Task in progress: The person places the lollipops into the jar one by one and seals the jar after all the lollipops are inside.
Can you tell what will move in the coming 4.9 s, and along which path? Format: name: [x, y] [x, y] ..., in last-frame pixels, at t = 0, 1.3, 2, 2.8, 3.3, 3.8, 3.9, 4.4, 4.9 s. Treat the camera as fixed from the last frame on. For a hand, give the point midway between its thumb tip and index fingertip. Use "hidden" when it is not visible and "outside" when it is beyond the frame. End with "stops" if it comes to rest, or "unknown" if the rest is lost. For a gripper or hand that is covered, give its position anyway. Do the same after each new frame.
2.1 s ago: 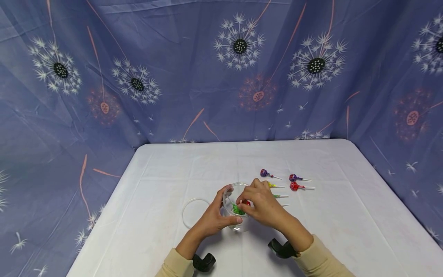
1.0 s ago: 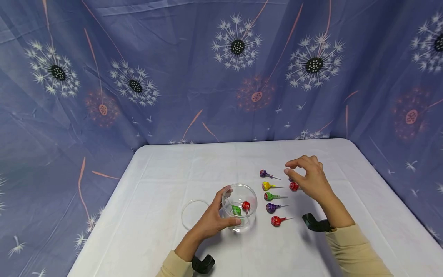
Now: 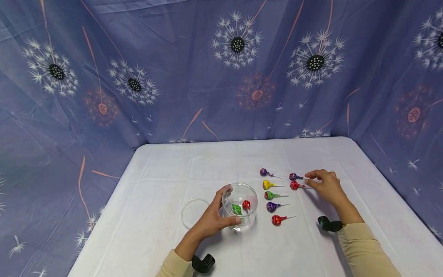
red lollipop: [296, 185] [297, 187] [291, 179] [263, 182] [250, 189] [241, 199] [240, 199] [242, 208] [244, 210]
right hand: [311, 178] [312, 189] [305, 179] [278, 179] [263, 186] [249, 193] [247, 194] [246, 202] [248, 196]

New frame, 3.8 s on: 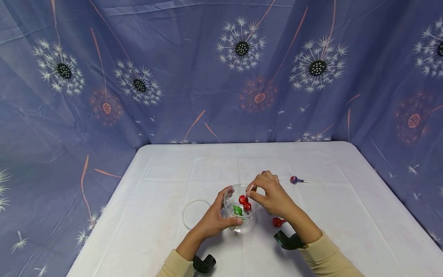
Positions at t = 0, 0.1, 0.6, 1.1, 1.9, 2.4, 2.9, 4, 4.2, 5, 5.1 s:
red lollipop: [244, 199] [243, 200] [244, 209] stops
purple lollipop: [296, 180] [296, 180] [296, 180] [296, 180] [296, 180] [296, 180] [296, 180] [297, 180] [297, 179] [289, 176] [287, 176]
right hand: [251, 194] [249, 195] [248, 203] [250, 197] [283, 172] [298, 172] [308, 176] [310, 184] [310, 183] [304, 177] [302, 177]

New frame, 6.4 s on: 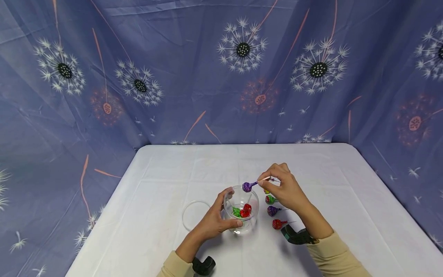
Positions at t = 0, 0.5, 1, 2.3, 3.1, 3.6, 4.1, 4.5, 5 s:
purple lollipop: [248, 186] [243, 195] [241, 198] [236, 206] stops
right hand: [263, 183] [251, 189] [244, 193] [267, 188] [289, 206] [292, 219] [293, 223] stops

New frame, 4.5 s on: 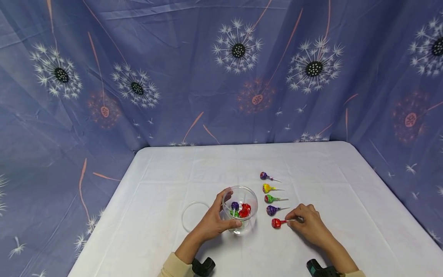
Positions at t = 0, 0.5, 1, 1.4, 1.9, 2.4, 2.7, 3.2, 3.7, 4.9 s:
red lollipop: [278, 223] [277, 224] [276, 212] [274, 202] [263, 193] [244, 195] [239, 198] [239, 201] [240, 208] [240, 208]
right hand: [291, 222] [292, 222] [291, 212] [289, 200] [278, 190] [255, 190] [247, 192] [241, 196] [243, 193] [277, 190]

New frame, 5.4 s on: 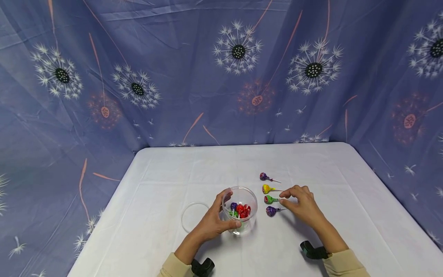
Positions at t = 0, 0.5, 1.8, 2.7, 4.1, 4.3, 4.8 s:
purple lollipop: [273, 211] [273, 211] [272, 211] [272, 202] [242, 204] [243, 208] [244, 214]
right hand: [285, 200] [286, 208] [286, 211] [286, 201] [251, 198] [249, 204] [247, 209]

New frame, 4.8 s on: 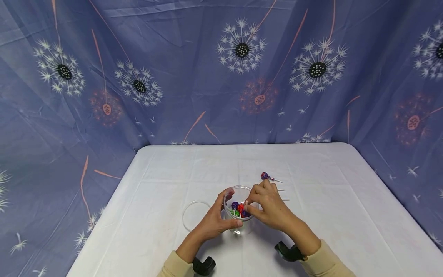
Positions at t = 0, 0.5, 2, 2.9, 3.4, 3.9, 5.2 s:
green lollipop: [270, 199] [270, 199] [270, 199] [271, 199] [271, 199] [271, 195] [247, 196]
right hand: [250, 208] [256, 196] [284, 196] [285, 201] [285, 201] [285, 197] [254, 192]

